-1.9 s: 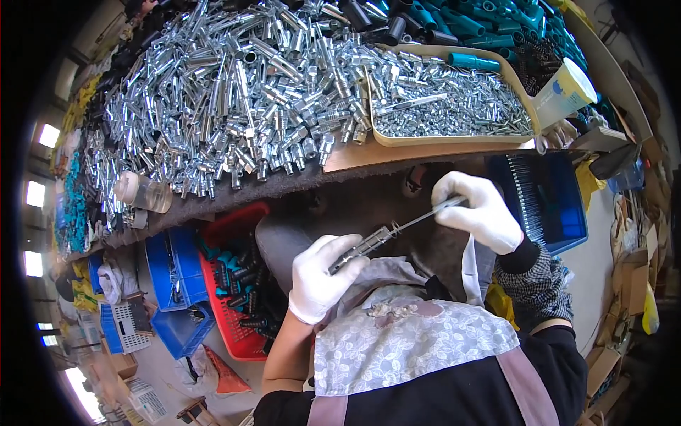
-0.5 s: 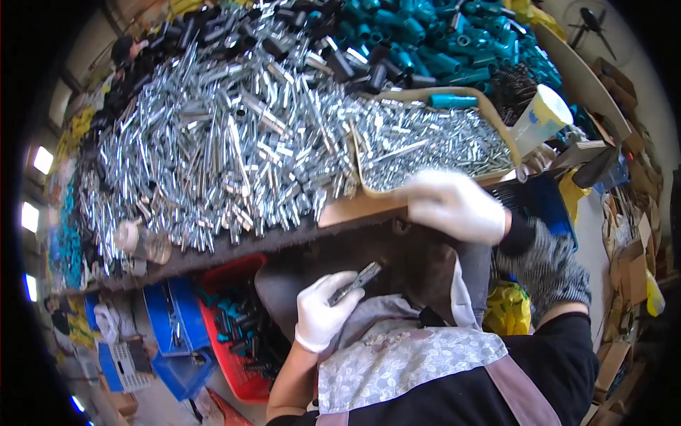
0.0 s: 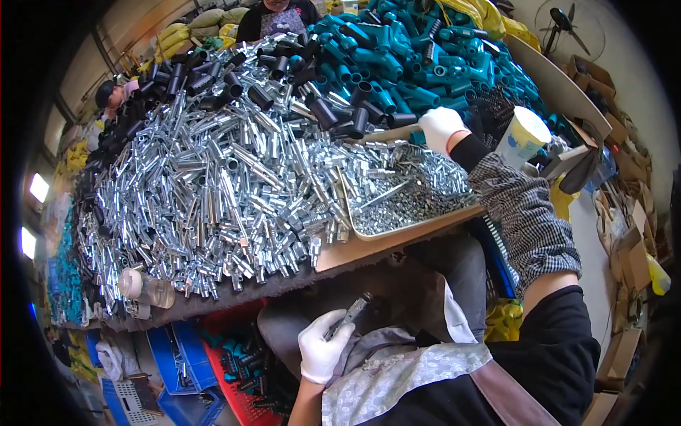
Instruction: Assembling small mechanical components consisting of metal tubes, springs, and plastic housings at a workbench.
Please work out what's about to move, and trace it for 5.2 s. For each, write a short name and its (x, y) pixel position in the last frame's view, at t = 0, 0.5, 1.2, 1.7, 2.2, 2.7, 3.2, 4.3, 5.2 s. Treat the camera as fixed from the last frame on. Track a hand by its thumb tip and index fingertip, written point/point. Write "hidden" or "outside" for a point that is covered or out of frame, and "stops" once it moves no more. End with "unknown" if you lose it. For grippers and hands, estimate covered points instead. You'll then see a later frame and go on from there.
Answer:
metal tube assembly: (349, 315) (358, 325) (370, 344) (369, 350) (376, 349) hidden hidden hidden hidden
teal slotted plastic sleeve: (431, 129) (429, 118) (416, 307) (393, 335) (399, 335) (397, 336) (400, 314) (375, 324) (385, 332)
left hand: (349, 327)/(341, 314) (357, 336)/(349, 323) (374, 352)/(367, 337) (392, 357)/(383, 332) (399, 353)/(392, 326) (412, 344)/(406, 311) (402, 333)/(395, 304) (380, 335)/(374, 314) (390, 347)/(387, 322)
right hand: (430, 133)/(428, 131) (428, 139)/(425, 114) (431, 318)/(414, 296) (407, 337)/(390, 319) (411, 337)/(392, 312) (404, 336)/(385, 319) (412, 154)/(412, 156) (397, 317)/(392, 312) (395, 337)/(401, 326)

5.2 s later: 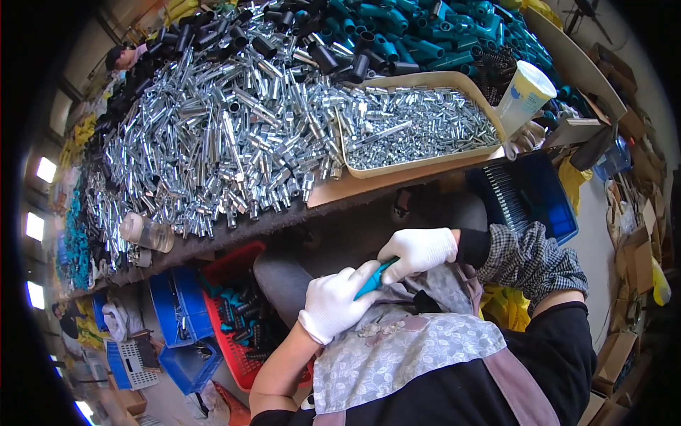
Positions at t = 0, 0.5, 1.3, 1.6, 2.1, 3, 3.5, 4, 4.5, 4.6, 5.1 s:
teal slotted plastic sleeve: (375, 278) (383, 260) (379, 257) (369, 269) (368, 276) (375, 263) (388, 252) (374, 250) (369, 240) (371, 240) (355, 234)
left hand: (377, 294)/(376, 266) (373, 280)/(369, 253) (371, 279)/(363, 242) (372, 283)/(362, 233) (380, 287)/(357, 241) (372, 283)/(363, 236) (372, 277)/(371, 241) (370, 277)/(360, 249) (369, 269)/(357, 240) (369, 268)/(358, 240) (353, 254)/(352, 232)
right hand: (383, 283)/(392, 273) (413, 134)/(421, 130) (386, 230)/(383, 225) (376, 267)/(374, 253) (386, 274)/(372, 260) (387, 270)/(375, 252) (420, 136)/(424, 131) (419, 140)/(423, 135) (413, 135)/(417, 128) (408, 143)/(414, 137) (391, 197)/(388, 189)

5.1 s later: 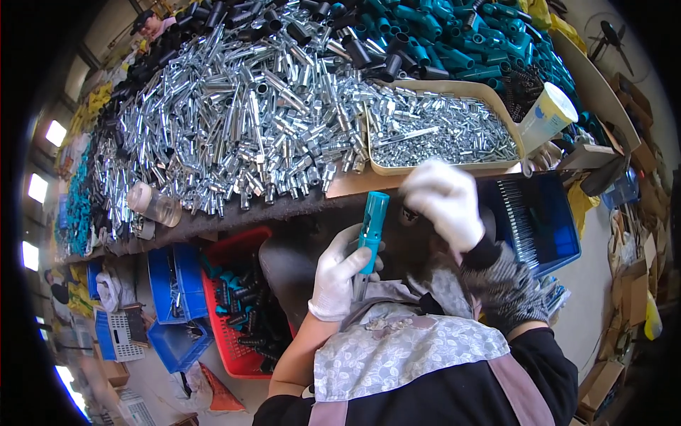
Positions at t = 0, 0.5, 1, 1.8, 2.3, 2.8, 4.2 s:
metal tube assembly: (360, 285) (359, 282) (355, 272) (352, 284) (372, 300) hidden hidden
teal slotted plastic sleeve: (371, 230) (370, 225) (357, 217) (356, 228) (395, 248) (383, 275) (390, 250)
black plastic grip sleeve: (433, 73) (433, 73) (433, 73) (432, 68) (416, 197) (390, 252) (394, 236)
left hand: (368, 249)/(367, 227) (369, 253)/(365, 224) (357, 246)/(356, 218) (351, 248)/(358, 225) (386, 268)/(390, 246) (390, 266)/(388, 241) (401, 254)/(393, 232)
right hand: (412, 197)/(410, 189) (376, 235)/(366, 215) (356, 230)/(347, 196) (428, 81)/(425, 63) (440, 196)/(408, 162) (399, 251)/(391, 223) (457, 107)/(452, 97)

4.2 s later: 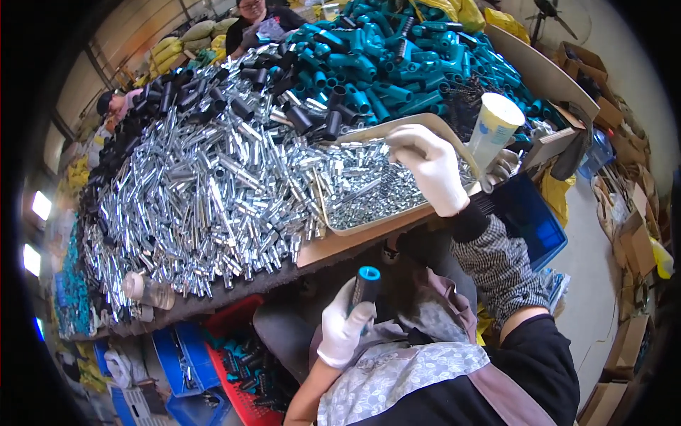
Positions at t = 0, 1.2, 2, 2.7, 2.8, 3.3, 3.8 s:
teal slotted plastic sleeve: (364, 304) (356, 290) (306, 259) (310, 277) (312, 284) (313, 286) (331, 318)
black plastic grip sleeve: (365, 291) (356, 278) (301, 259) (308, 281) (309, 287) (309, 290) (327, 323)
coil spring: hidden hidden (310, 238) (315, 269) (317, 275) (316, 267) (338, 288)
teal handle with black ribbed grip: hidden hidden hidden hidden hidden (377, 92) (382, 138)
teal handle with black ribbed grip: hidden hidden hidden hidden hidden (413, 130) (420, 155)
left hand: (370, 309)/(367, 284) (362, 294)/(358, 272) (309, 273)/(309, 259) (313, 281)/(310, 270) (319, 281)/(312, 275) (319, 305)/(318, 276) (339, 344)/(325, 302)
right hand: (398, 152)/(391, 143) (392, 191)/(384, 180) (364, 26)/(377, 28) (361, 30)/(364, 23) (362, 33)/(362, 29) (353, 79)/(352, 71) (394, 245)/(377, 215)

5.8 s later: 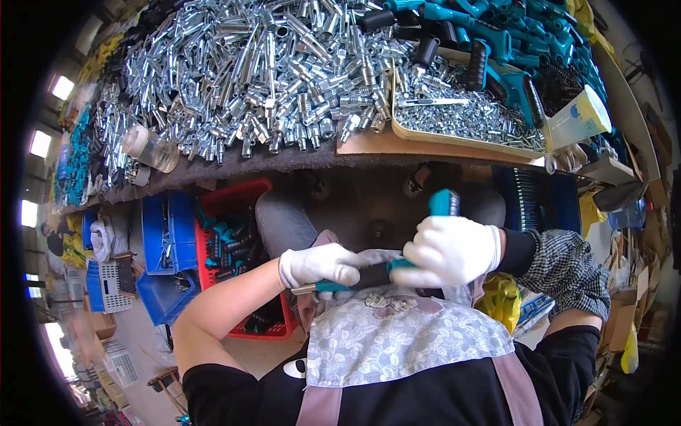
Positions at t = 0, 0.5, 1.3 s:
teal slotted plastic sleeve: (338, 282) (337, 250) hidden
black plastic grip sleeve: (370, 276) (357, 247) (326, 226)
teal pistol-grip handle: (431, 240) (419, 247) (357, 192)
left hand: (360, 279)/(374, 282) (342, 262)/(350, 233) (339, 234)/(325, 219)
right hand: (425, 276)/(399, 270) (405, 259)/(385, 222) (405, 245)/(387, 220)

